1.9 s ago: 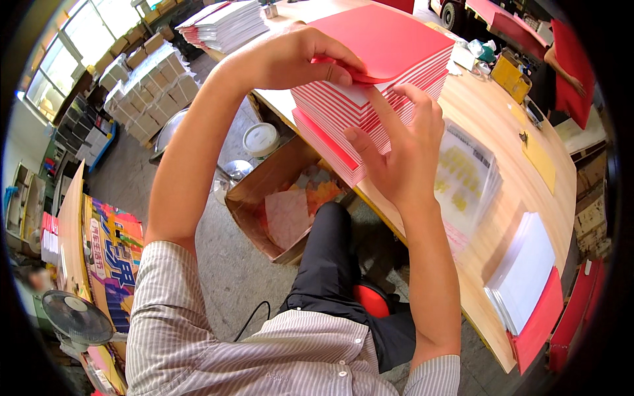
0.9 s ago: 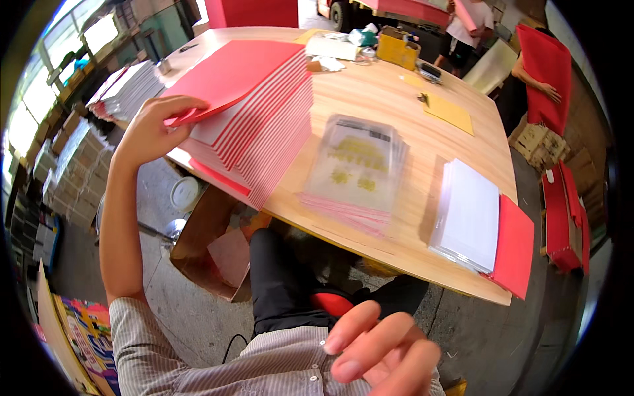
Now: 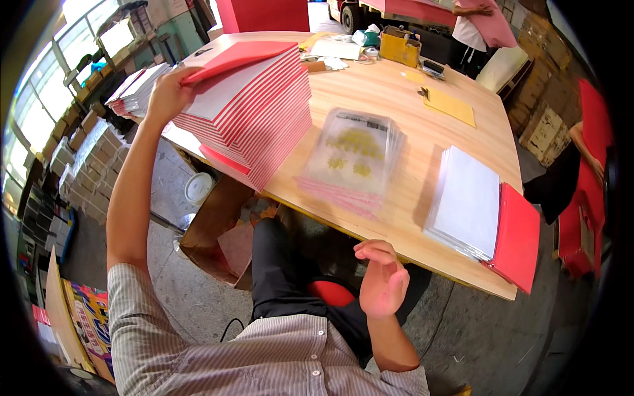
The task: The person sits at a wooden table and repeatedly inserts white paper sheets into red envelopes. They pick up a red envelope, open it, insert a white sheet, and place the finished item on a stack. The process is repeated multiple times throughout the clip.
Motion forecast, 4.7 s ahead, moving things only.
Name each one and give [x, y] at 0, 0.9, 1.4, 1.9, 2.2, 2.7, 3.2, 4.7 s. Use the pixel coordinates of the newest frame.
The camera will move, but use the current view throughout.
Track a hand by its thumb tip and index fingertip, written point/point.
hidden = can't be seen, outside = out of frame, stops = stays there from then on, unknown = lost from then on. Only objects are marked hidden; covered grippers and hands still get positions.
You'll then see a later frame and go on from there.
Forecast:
bundle of red paper sheets: [241, 58] [392, 213] [360, 191] [363, 192] [365, 197] [362, 288] [389, 296] [391, 295]
left hand: [190, 84]/[199, 69] [334, 178]/[337, 168] [315, 168]/[313, 152] [319, 176]/[323, 162] [319, 178]/[322, 165] [333, 263]/[342, 252] [342, 188]/[345, 173] [335, 190]/[346, 188]
right hand: [405, 274]/[361, 253] [428, 255]/[437, 233] [400, 219]/[399, 213] [397, 220]/[400, 207] [401, 236]/[404, 224] [394, 321]/[404, 307] [412, 334]/[416, 324] [412, 333]/[416, 323]

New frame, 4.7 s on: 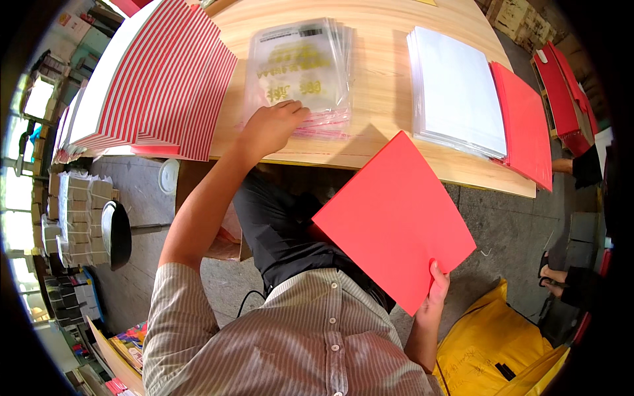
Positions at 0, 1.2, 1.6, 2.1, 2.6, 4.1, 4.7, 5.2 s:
bundle of red paper sheets: [398, 220] [395, 240] [383, 242] [373, 241] [369, 239] [397, 230] stops
clear plastic sleeve with yellow print: [294, 73] [304, 98] [309, 100] [308, 100] [308, 99] [317, 113] [318, 119] [313, 122]
left hand: [289, 123]/[301, 115] [325, 166]/[330, 147] [319, 160]/[326, 150] [317, 158]/[318, 150] [315, 155]/[317, 149] [339, 179]/[338, 176] [346, 185]/[344, 183] [328, 193]/[328, 190]
right hand: [435, 261]/[436, 245] [434, 277]/[437, 261] [428, 274]/[431, 258] [424, 270]/[427, 252] [419, 267]/[423, 247] [428, 273]/[437, 259] stops

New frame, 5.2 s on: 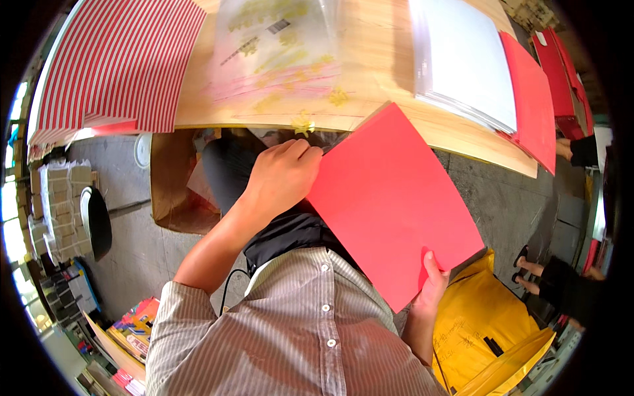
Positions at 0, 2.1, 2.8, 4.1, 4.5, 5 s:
clear plastic sleeve with yellow print: [292, 75] [299, 92] [305, 89] [306, 90] [302, 86] [296, 85]
left hand: [313, 160]/[313, 157] [297, 173]/[312, 162] [311, 185]/[312, 171] [312, 185]/[314, 174] [294, 165]/[304, 155] [306, 158]/[316, 155]

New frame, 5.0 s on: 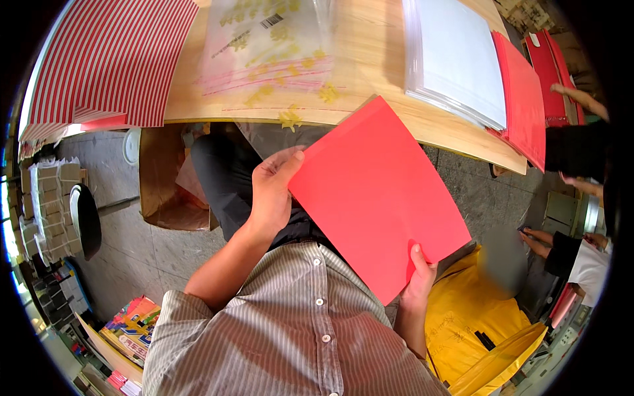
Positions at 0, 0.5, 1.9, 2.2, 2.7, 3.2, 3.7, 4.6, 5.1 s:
bundle of red paper sheets: [381, 196] [378, 198] [373, 191] [371, 188] [370, 186] [357, 186] [347, 170] [343, 173] [347, 166]
clear plastic sleeve with yellow print: [287, 79] [286, 80] [283, 78] [282, 80] [283, 76] [280, 64] [280, 56] [280, 59] [290, 57]
left hand: [297, 152]/[306, 150] [298, 156]/[308, 151] [291, 167]/[305, 163] [282, 181]/[302, 171] [284, 182]/[293, 168] [298, 163]/[303, 157] [331, 154]/[340, 150] [338, 165]/[348, 161] [341, 164]/[353, 160]
right hand: [415, 246]/[423, 230] [415, 245]/[422, 229] [413, 239]/[420, 222] [412, 236]/[418, 220] [412, 235]/[414, 217] [399, 236]/[403, 219] [385, 231]/[385, 212] [375, 229]/[374, 212] [378, 223]/[380, 206]

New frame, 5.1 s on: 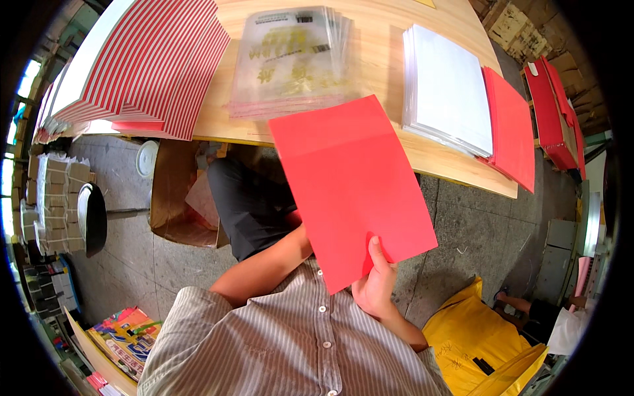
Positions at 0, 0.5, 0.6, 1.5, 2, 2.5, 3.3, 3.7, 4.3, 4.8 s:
bundle of red paper sheets: [352, 188] [356, 182] [356, 179] [349, 157] [348, 141] [344, 142] [349, 123] [347, 120] [347, 99] [340, 97]
clear plastic sleeve with yellow print: [307, 93] [321, 105] [322, 107] [336, 120] [337, 114] [337, 123] [348, 123] [347, 122] [347, 107] [340, 106]
left hand: [346, 190]/[356, 187] [339, 204]/[345, 194] [342, 208]/[345, 196] [339, 205]/[341, 195] [334, 194]/[338, 185] [339, 194]/[345, 187] [333, 195]/[342, 192] [334, 188]/[342, 186] [335, 182]/[344, 180] [329, 172]/[338, 169]
right hand: [377, 237]/[379, 223] [378, 228]/[382, 213] [378, 224]/[381, 210] [369, 217]/[367, 207] [364, 199]/[362, 190] [365, 199]/[361, 188] [361, 178]/[360, 166] [360, 172]/[361, 159] [359, 154]/[361, 141] [352, 147]/[354, 137]

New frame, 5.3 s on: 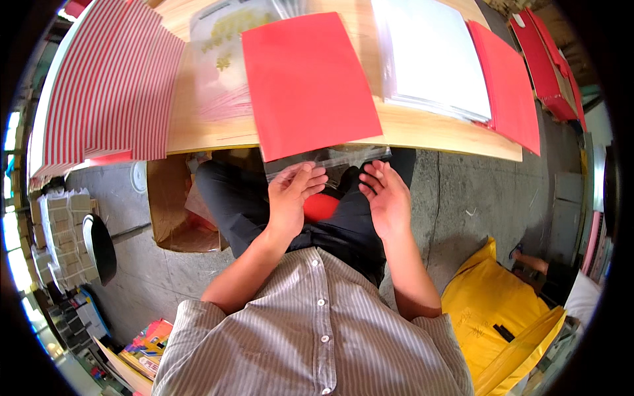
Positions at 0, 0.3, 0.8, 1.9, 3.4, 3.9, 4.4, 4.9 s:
bundle of red paper sheets: [308, 86] [308, 87] [311, 88] [308, 81] [322, 81] [316, 85] [309, 87] [306, 88]
clear plastic sleeve with yellow print: [310, 96] [310, 96] [312, 97] [310, 91] [325, 88] [318, 92] [311, 94] [306, 90]
thin adhesive backing strip: [330, 161] [325, 164] [297, 171] [309, 170] [172, 213] hidden hidden hidden
left hand: [306, 168]/[314, 167] [340, 208]/[343, 204] [372, 154]/[377, 144] [377, 160]/[379, 150] [176, 212]/[170, 207] [144, 208]/[140, 209] [279, 180]/[281, 156] [277, 161]/[274, 154]
right hand: [385, 167]/[374, 165] [378, 158]/[373, 154] [378, 157]/[373, 149] [399, 145]/[388, 142] [410, 142]/[405, 143] [405, 150]/[397, 151] [394, 169]/[406, 146] [368, 140]/[369, 134]

